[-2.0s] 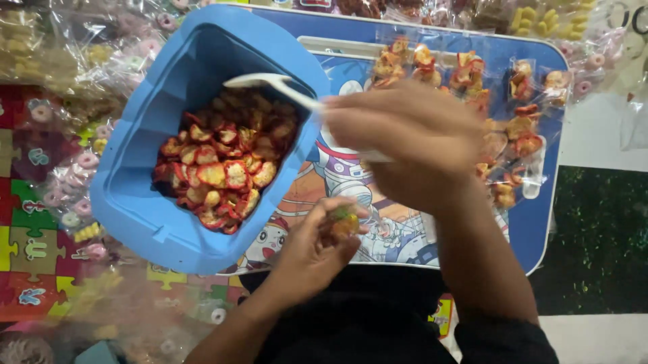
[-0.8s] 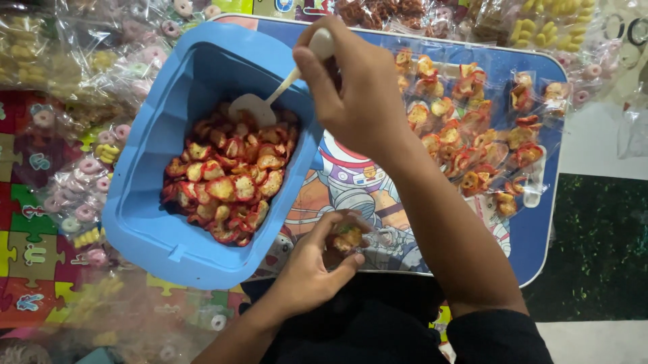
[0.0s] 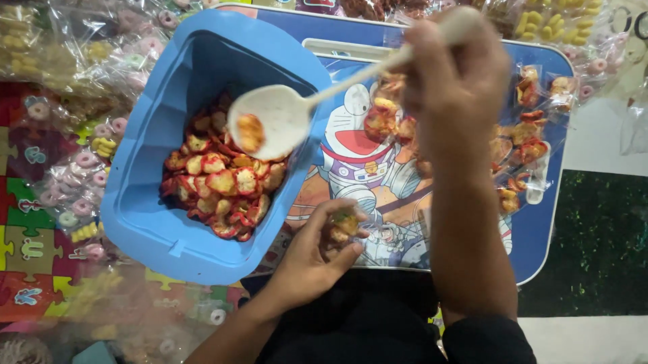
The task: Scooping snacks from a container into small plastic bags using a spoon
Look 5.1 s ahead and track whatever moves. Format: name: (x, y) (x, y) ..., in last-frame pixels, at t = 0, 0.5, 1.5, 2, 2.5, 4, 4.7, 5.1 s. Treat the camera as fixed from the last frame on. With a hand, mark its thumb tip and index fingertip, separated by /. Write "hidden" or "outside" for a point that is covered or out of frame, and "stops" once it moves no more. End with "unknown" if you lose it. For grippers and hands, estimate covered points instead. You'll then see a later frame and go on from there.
white plastic spoon: (329, 93) (483, 175) (477, 225) (463, 228) (328, 91) (322, 82) (447, 118) (495, 180)
small clear plastic bag: (342, 226) (357, 215) (355, 222) (347, 221) (347, 235) (356, 236) (359, 212) (374, 214)
left hand: (362, 246)/(356, 207) (375, 234)/(366, 190) (381, 238)/(367, 190) (371, 239)/(360, 189) (364, 258)/(355, 214) (370, 255)/(363, 216) (372, 232)/(364, 195) (380, 229)/(378, 187)
right hand: (420, 28)/(417, 40) (594, 154)/(578, 167) (630, 271)/(603, 271) (632, 283)/(583, 292) (394, 116)/(390, 101) (399, 20)/(395, 32) (544, 70)/(531, 89) (599, 164)/(580, 175)

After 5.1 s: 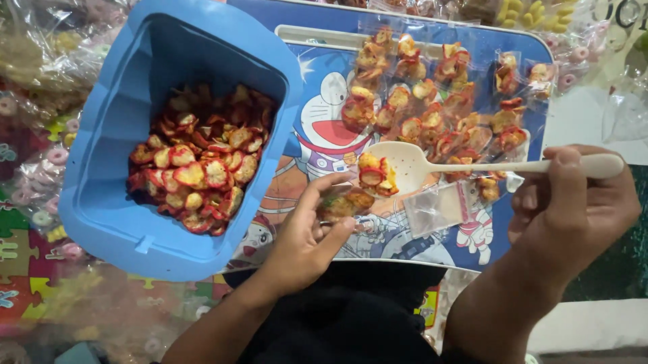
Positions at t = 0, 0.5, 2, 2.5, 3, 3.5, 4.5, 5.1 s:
white plastic spoon: (466, 168) (482, 191) (420, 139) (312, 54) (467, 182) (453, 154) (390, 132) (383, 130)
small clear plastic bag: (345, 204) (354, 209) (317, 202) (309, 206) (319, 209) (324, 209) (310, 204) (309, 206)
left hand: (351, 220)/(350, 177) (368, 227)/(361, 179) (327, 219)/(319, 170) (321, 223)/(316, 178) (332, 225)/(328, 191) (338, 225)/(336, 196) (320, 215)/(318, 186) (319, 213)/(312, 176)
right hand: (565, 149)/(548, 160) (604, 193)/(583, 201) (487, 102)/(482, 111) (387, 29)/(384, 32) (582, 186)/(583, 207) (574, 131)/(554, 140) (442, 76)/(439, 86) (433, 78)/(431, 84)

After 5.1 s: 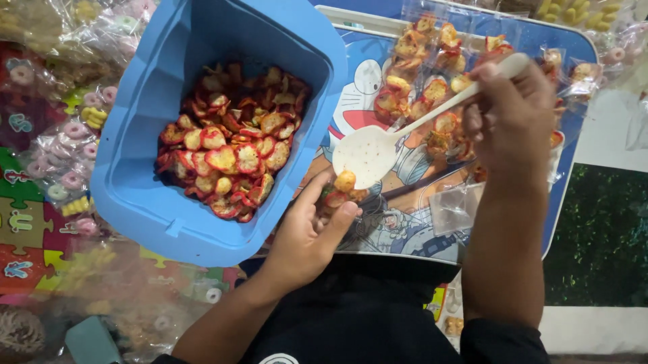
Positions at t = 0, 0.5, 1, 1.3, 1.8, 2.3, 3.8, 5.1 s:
white plastic spoon: (417, 123) (428, 126) (435, 53) (347, 54) (298, 69) stops
small clear plastic bag: (339, 197) (343, 199) (351, 200) (353, 205) (357, 204) (412, 211) (411, 173) (412, 179)
left hand: (352, 206)/(342, 166) (349, 206)/(345, 160) (355, 214)/(353, 169) (363, 223)/(356, 178) (381, 229)/(362, 166) (429, 252)/(416, 176) (422, 163)/(415, 153) (454, 183)/(444, 158)
right hand: (484, 71)/(481, 77) (500, 74)/(498, 81) (553, 11)/(536, 32) (416, 69)/(412, 65) (443, 119)/(441, 83) (456, 210)/(445, 205) (421, 192)/(432, 183) (430, 194)/(435, 184)

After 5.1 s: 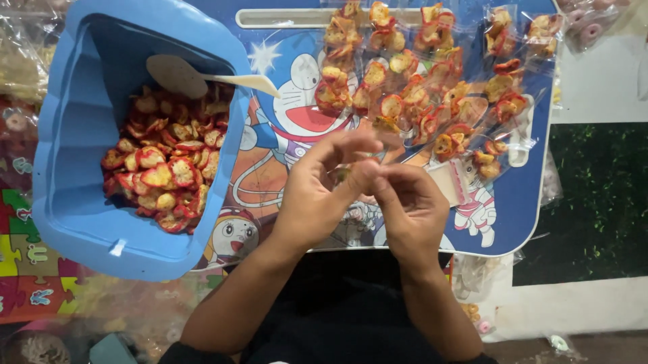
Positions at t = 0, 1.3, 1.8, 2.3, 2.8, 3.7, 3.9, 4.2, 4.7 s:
small clear plastic bag: (359, 167) (335, 116) (345, 116) stops
small clear plastic bag: (420, 193) (420, 193) (420, 191) (418, 189) (408, 201) (399, 207) (400, 205) (394, 201) (359, 197)
left hand: (377, 167)/(371, 142) (338, 99)/(326, 95) (414, 208)/(418, 192) (432, 223)/(428, 196) (407, 213)/(401, 197) (382, 189)/(385, 196) (381, 191)/(382, 196) (373, 190)/(373, 191) (352, 181)/(351, 169)
right hand: (377, 180)/(382, 169) (511, 210)/(500, 216) (463, 189)/(468, 192) (588, 224)/(595, 230) (598, 216)/(563, 227) (442, 267)/(450, 266) (426, 272)/(433, 285) (407, 239)/(428, 197) (356, 181)/(359, 185)

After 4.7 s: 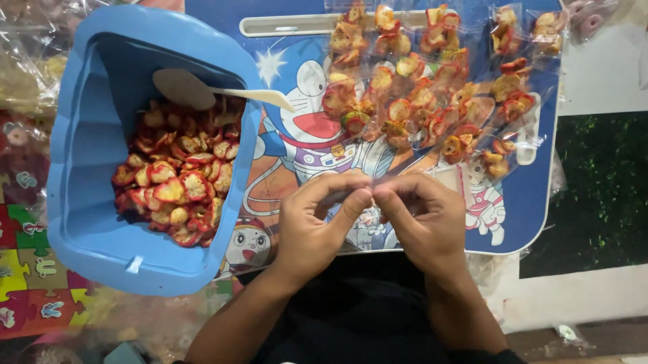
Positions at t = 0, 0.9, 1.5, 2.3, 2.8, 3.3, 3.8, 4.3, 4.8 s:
small clear plastic bag: (371, 202) (376, 221) (381, 196) (390, 221) (351, 230) (336, 238) (314, 239) stops
left hand: (370, 191)/(368, 179) (379, 222)/(356, 221) (385, 216)/(387, 213) (393, 265)/(374, 191) (378, 263)/(363, 207) (324, 251)/(309, 213) (304, 255)/(293, 208) (302, 256)/(292, 213) (310, 250)/(286, 214)
right hand: (372, 189)/(375, 193) (385, 207)/(392, 203) (386, 199)/(393, 176) (376, 203)/(383, 196) (355, 224)/(358, 206) (383, 225)/(369, 183) (252, 132)/(264, 73) (213, 35)/(228, 51) (221, 17)/(227, 30)

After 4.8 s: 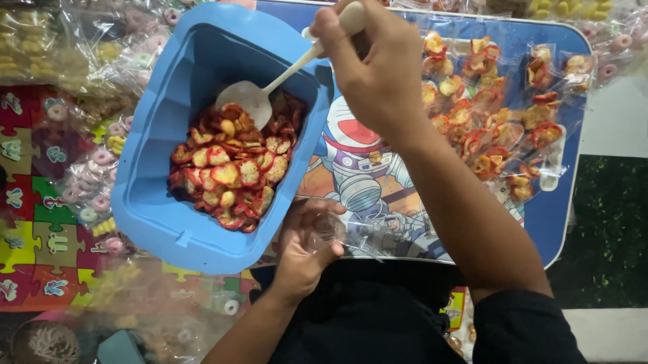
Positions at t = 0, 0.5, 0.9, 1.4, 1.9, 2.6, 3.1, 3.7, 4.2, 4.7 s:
white plastic spoon: (283, 77) (299, 74) (302, 75) (364, 75) (523, 190) (523, 200) (516, 204) (508, 217) (503, 228) (507, 231)
small clear plastic bag: (342, 233) (341, 231) (340, 223) (339, 204) (362, 199) (376, 199) (382, 213) stops
left hand: (345, 244)/(325, 208) (350, 241)/(329, 210) (348, 229)/(324, 202) (354, 213)/(335, 182) (359, 211)/(347, 167) (386, 223)/(367, 177) (398, 232)/(384, 185) (398, 233)/(376, 186) (401, 233)/(378, 189) (398, 231)/(380, 181)
right hand: (321, 17)/(314, 30) (365, 9)/(354, 29) (374, 10)/(359, 32) (454, 14)/(447, 29) outside/(641, 179) (641, 184)/(613, 196) (633, 183)/(608, 201) (641, 242)/(607, 245) (635, 269)/(598, 266) (645, 291)/(603, 276)

